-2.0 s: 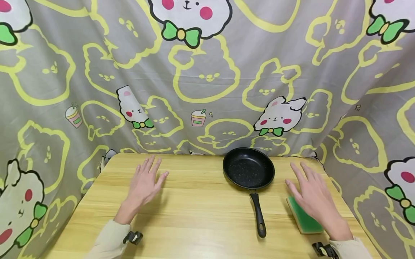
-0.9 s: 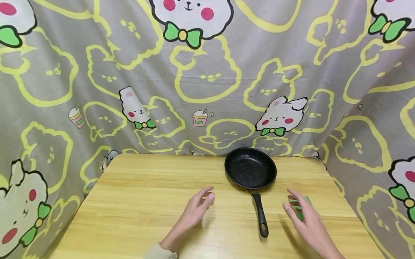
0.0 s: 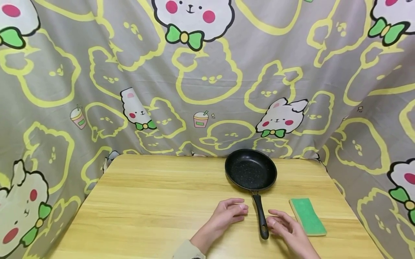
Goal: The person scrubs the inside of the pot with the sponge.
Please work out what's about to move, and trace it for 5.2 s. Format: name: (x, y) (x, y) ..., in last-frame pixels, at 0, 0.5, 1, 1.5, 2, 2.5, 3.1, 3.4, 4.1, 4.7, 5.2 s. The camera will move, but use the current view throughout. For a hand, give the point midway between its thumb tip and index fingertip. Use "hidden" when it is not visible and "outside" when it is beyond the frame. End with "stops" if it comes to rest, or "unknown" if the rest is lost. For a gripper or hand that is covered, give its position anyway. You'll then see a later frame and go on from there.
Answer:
black frying pan: (251, 174) (251, 174) (251, 174) (250, 174) (245, 178) (234, 180) (223, 180) (219, 180) stops
left hand: (245, 205) (257, 205) (260, 205) (259, 207) (252, 212) (240, 214) (226, 215) (222, 215) (221, 215) (223, 219) (223, 220)
right hand: (271, 217) (267, 222) (264, 224) (260, 226) (254, 232) (242, 235) (227, 237) (222, 236) (229, 233) (251, 222) (266, 209)

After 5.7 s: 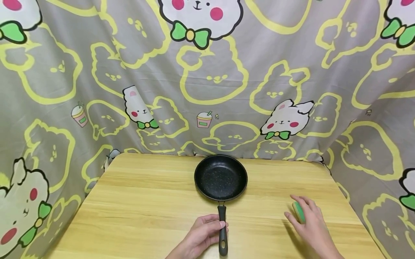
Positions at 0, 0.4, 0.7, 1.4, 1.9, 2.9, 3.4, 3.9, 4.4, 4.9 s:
green and yellow sponge: (305, 217) (307, 216) (306, 216) (302, 213) (290, 205) (258, 186) (244, 179) (232, 175) (228, 176) (228, 181)
right hand: (290, 206) (298, 207) (301, 209) (298, 207) (286, 201) (254, 184) (240, 179) (229, 176) (225, 178) (227, 184)

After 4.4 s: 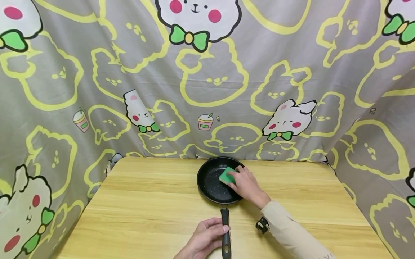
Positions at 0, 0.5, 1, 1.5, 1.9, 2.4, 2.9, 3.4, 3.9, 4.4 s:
green and yellow sponge: (231, 178) (231, 184) (230, 189) (229, 192) (226, 195) (223, 195) (219, 196) (216, 195) (209, 190) (206, 185)
right hand: (228, 180) (230, 186) (232, 192) (231, 195) (228, 197) (223, 198) (219, 198) (213, 197) (206, 192) (203, 186)

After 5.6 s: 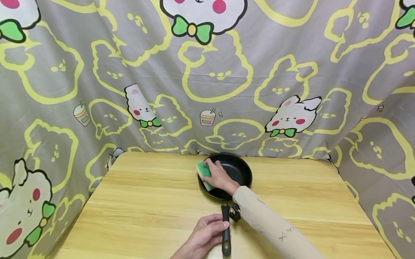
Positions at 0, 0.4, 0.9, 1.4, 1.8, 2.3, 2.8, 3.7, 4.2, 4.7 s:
green and yellow sponge: (206, 175) (206, 172) (208, 167) (213, 162) (218, 161) (224, 162) (227, 164) (230, 172) (233, 178) (234, 183)
right hand: (203, 173) (203, 170) (207, 166) (214, 162) (220, 162) (226, 165) (228, 167) (231, 173) (233, 179) (234, 185)

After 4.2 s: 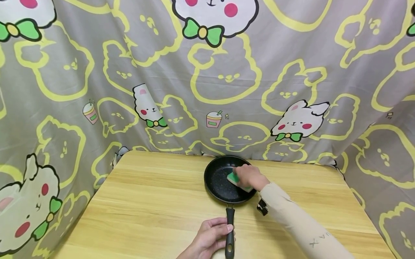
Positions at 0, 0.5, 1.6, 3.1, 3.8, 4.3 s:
green and yellow sponge: (237, 180) (239, 186) (233, 194) (220, 191) (216, 186) (215, 180)
right hand: (237, 181) (238, 187) (232, 198) (217, 192) (211, 184) (211, 179)

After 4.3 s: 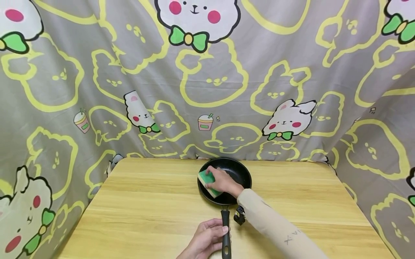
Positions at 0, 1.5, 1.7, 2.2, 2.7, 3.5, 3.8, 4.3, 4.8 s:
green and yellow sponge: (209, 182) (217, 173) (219, 173) (222, 174) (224, 176) (226, 183) (226, 184) (223, 188) (220, 190)
right hand: (205, 181) (216, 176) (218, 176) (223, 178) (225, 179) (227, 187) (227, 188) (224, 191) (222, 195)

